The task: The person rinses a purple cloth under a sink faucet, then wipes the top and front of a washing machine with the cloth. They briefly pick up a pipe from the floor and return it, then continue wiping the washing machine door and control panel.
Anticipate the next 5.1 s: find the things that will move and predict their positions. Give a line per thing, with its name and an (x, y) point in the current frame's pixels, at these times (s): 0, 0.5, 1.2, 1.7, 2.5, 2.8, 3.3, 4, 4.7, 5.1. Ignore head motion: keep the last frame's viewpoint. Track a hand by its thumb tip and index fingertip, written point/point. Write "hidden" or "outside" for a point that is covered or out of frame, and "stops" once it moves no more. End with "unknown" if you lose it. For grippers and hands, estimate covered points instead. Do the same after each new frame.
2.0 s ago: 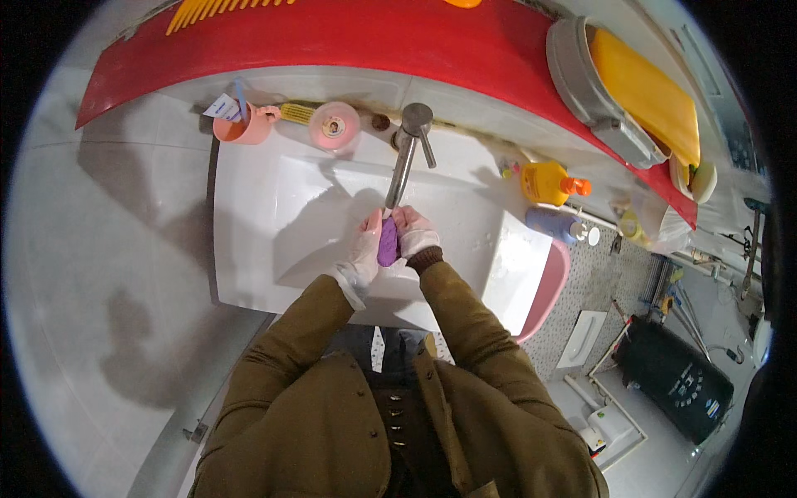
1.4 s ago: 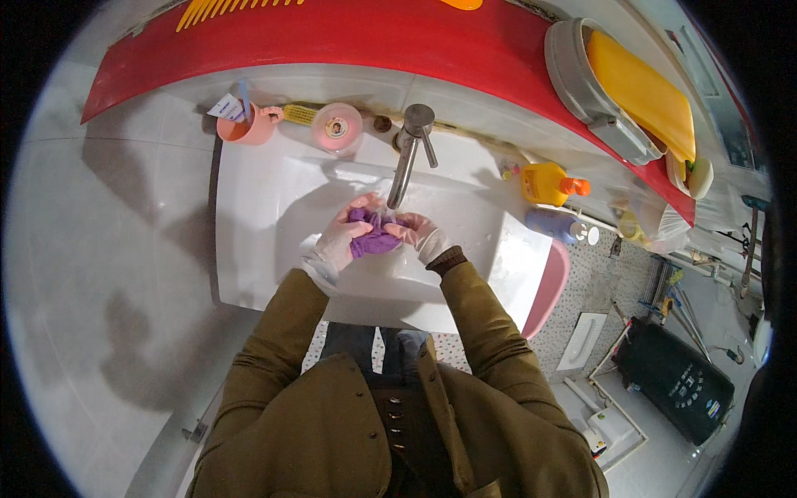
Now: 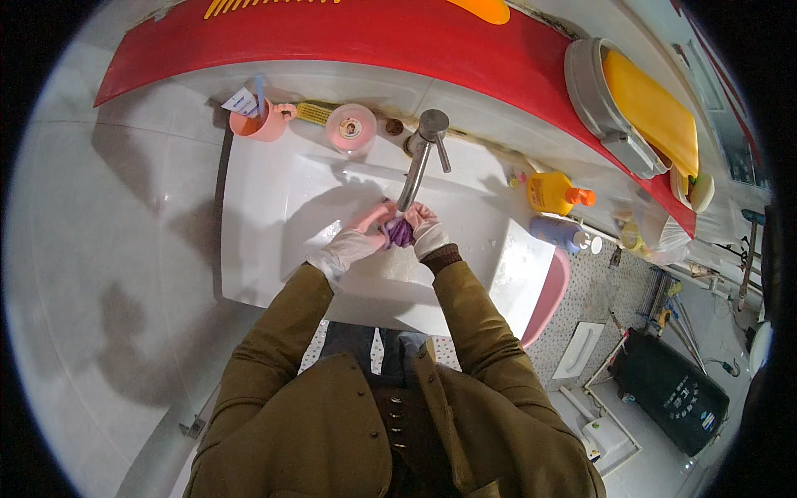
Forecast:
purple cloth: (398, 232) (391, 219) (371, 246) (384, 249) (393, 250) (393, 255) (390, 221) (386, 254) (385, 225) (386, 225)
left hand: (392, 237)/(388, 205) (356, 204)/(355, 194) (366, 206)/(379, 211) (380, 205)/(391, 220) (389, 218)/(399, 220) (390, 219)/(400, 222) (370, 213)/(382, 216) (379, 216)/(391, 223) (381, 217)/(385, 192) (363, 216)/(358, 205)
right hand: (409, 205)/(403, 205) (411, 201)/(410, 212) (357, 253)/(361, 247) (390, 224)/(387, 230) (384, 222)/(387, 230) (388, 232)/(387, 230) (382, 215)/(387, 212) (387, 227)/(391, 229) (396, 222)/(393, 219) (418, 202)/(416, 206)

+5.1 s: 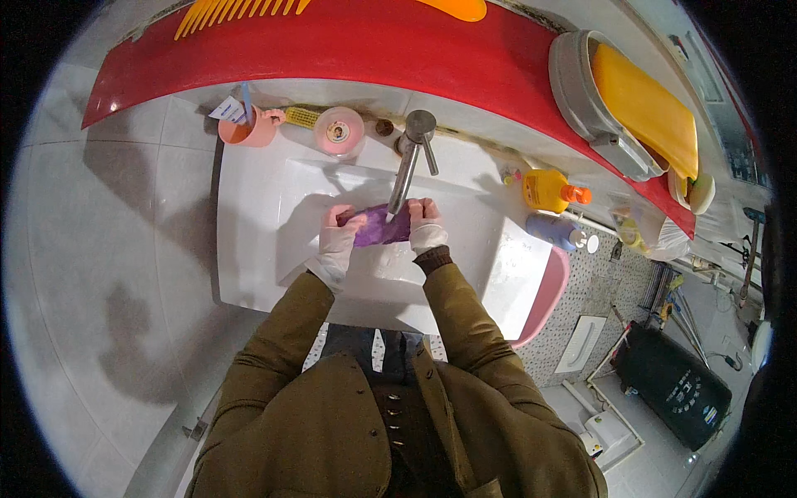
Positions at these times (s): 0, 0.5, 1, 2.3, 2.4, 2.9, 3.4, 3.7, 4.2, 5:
purple cloth: (380, 225) (377, 234) (387, 257) (383, 237) (379, 220) (383, 220) (379, 230) (387, 221) (374, 236) (384, 231)
left hand: (357, 218)/(352, 206) (365, 215)/(381, 217) (381, 217)/(392, 224) (372, 219)/(367, 219) (368, 222)/(356, 199) (364, 220)/(359, 215) (366, 216)/(368, 219) (354, 211)/(355, 209) (365, 219)/(369, 213) (365, 206)/(372, 211)
right hand: (412, 202)/(410, 206) (364, 244)/(367, 252) (380, 224)/(386, 233) (384, 235)/(384, 223) (383, 228)/(379, 219) (393, 217)/(396, 215) (389, 230)/(389, 221) (402, 214)/(400, 213) (354, 255)/(353, 248) (410, 201)/(407, 206)

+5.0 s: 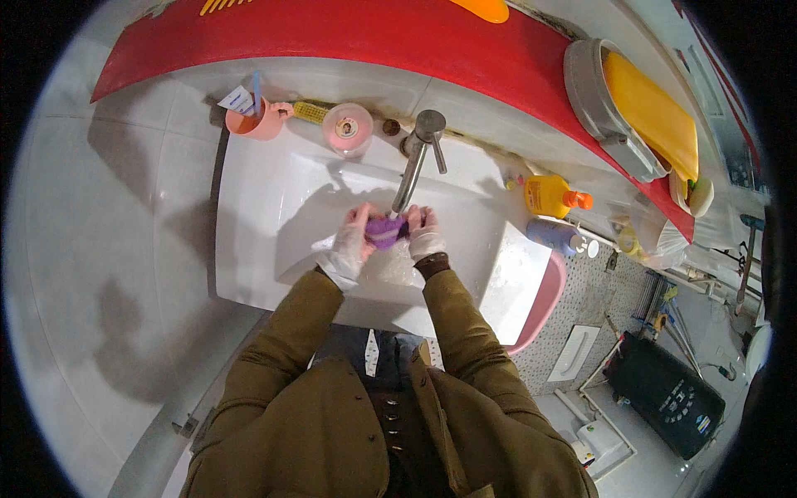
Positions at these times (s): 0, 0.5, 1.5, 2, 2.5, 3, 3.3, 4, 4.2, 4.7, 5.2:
purple cloth: (385, 232) (385, 220) (392, 252) (383, 213) (381, 249) (379, 248) (367, 238) (382, 236) (400, 221) (399, 230) (393, 239)
left hand: (367, 205)/(374, 211) (371, 217)/(384, 222) (396, 232)/(401, 233) (363, 211)/(374, 217) (371, 212)/(385, 217) (369, 208)/(388, 224) (364, 201)/(386, 217) (383, 216)/(376, 215) (369, 227)/(365, 222) (371, 220)/(370, 216) (382, 224)/(381, 219)
right hand: (412, 203)/(408, 208) (373, 238)/(375, 235) (398, 219)/(397, 218) (376, 215)/(380, 211) (375, 228)/(377, 222) (383, 219)/(379, 222) (370, 231)/(370, 226) (396, 226)/(391, 221) (428, 199)/(421, 197) (407, 203)/(404, 202) (401, 210)/(400, 199)

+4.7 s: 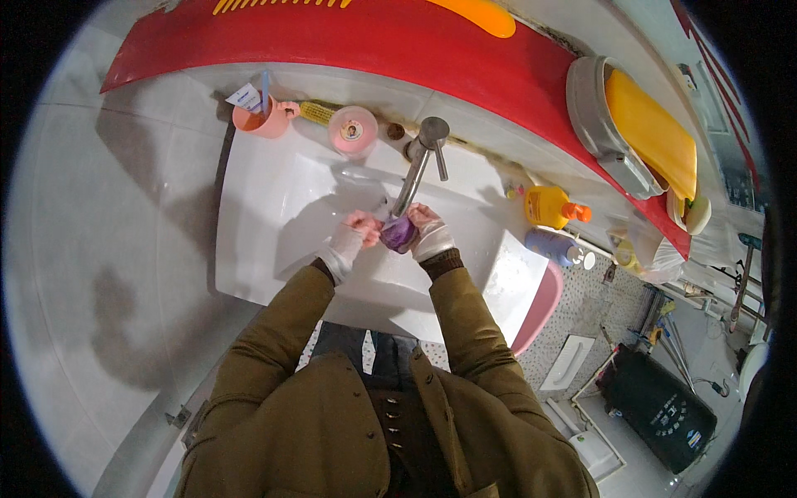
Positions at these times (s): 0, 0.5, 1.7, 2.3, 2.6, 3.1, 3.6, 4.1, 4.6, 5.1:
purple cloth: (398, 233) (393, 242) (381, 250) (382, 242) (377, 242) (381, 240) (308, 233) (253, 347) (278, 433) outside
left hand: (371, 222)/(371, 218) (382, 227)/(381, 221) (376, 213)/(389, 224) (376, 225)/(387, 227) (371, 215)/(389, 225) (385, 235)/(385, 235) (300, 225)/(300, 210) (227, 353)/(224, 331) (269, 448)/(254, 425) outside
right hand: (408, 206)/(405, 206) (402, 213)/(401, 202) (382, 230)/(379, 233) (384, 231)/(388, 230) (384, 231)/(385, 236) (391, 231)/(377, 233) (480, 162)/(441, 189) (446, 141)/(427, 153) (273, 430)/(258, 420) outside

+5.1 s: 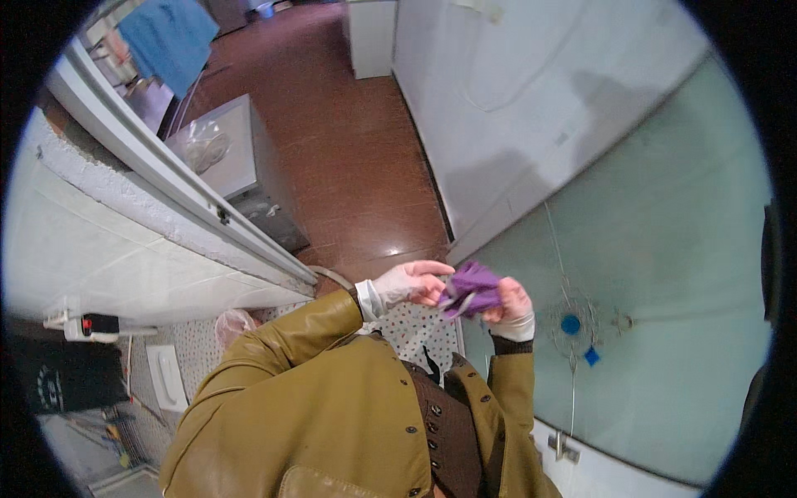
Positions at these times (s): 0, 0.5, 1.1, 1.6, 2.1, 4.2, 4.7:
purple cloth: (471, 291) (433, 165) (333, 131) (260, 69) (228, 113) (209, 185) (234, 145)
clear plastic bag with power cord: (203, 147) (203, 147) (203, 147) (203, 147) (203, 147) (229, 152) (238, 158)
left hand: (434, 286)/(448, 272) (371, 187)/(377, 182) (322, 135)/(322, 142) (265, 123)/(263, 122) (237, 135)/(239, 136) (238, 150)/(226, 161) (248, 161)/(233, 170)
right hand: (494, 285)/(489, 288) (432, 153)/(434, 165) (341, 103)/(341, 108) (265, 58)/(269, 58) (239, 105)/(244, 103) (208, 184)/(192, 194) (234, 143)/(218, 152)

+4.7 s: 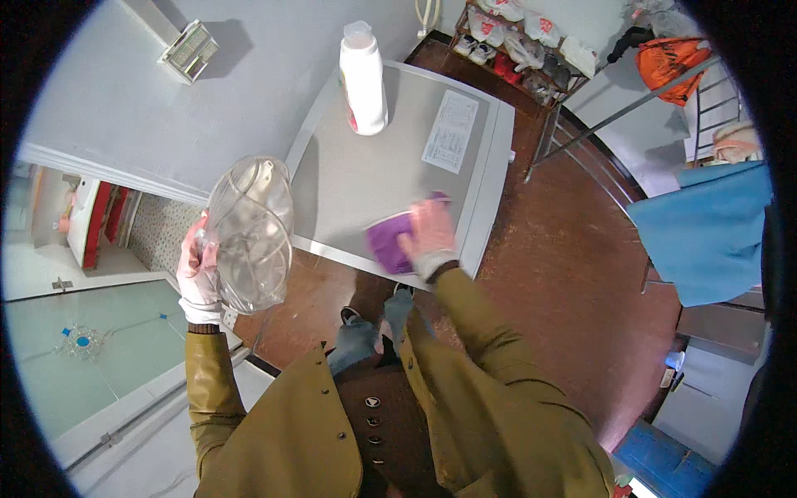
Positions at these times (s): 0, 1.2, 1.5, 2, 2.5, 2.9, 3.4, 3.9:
purple cloth: (401, 237) (317, 211) (371, 229) (404, 273) (445, 167) (409, 268) (431, 214) (446, 154)
clear plastic bag with power cord: (250, 234) (236, 219) (240, 220) (301, 191) (355, 201) stops
left hand: (212, 245)/(202, 222) (197, 241)/(181, 219) (204, 239)/(187, 215) (273, 207)/(273, 176) (323, 225)/(302, 192) (318, 280)/(291, 265) (390, 270)/(369, 270) (391, 261)/(363, 281)
right hand: (402, 239)/(415, 208) (322, 231)/(311, 207) (355, 245)/(351, 211) (404, 266)/(405, 232) (451, 168)/(459, 143) (421, 283)/(419, 255) (451, 208)/(447, 180) (459, 142)/(455, 117)

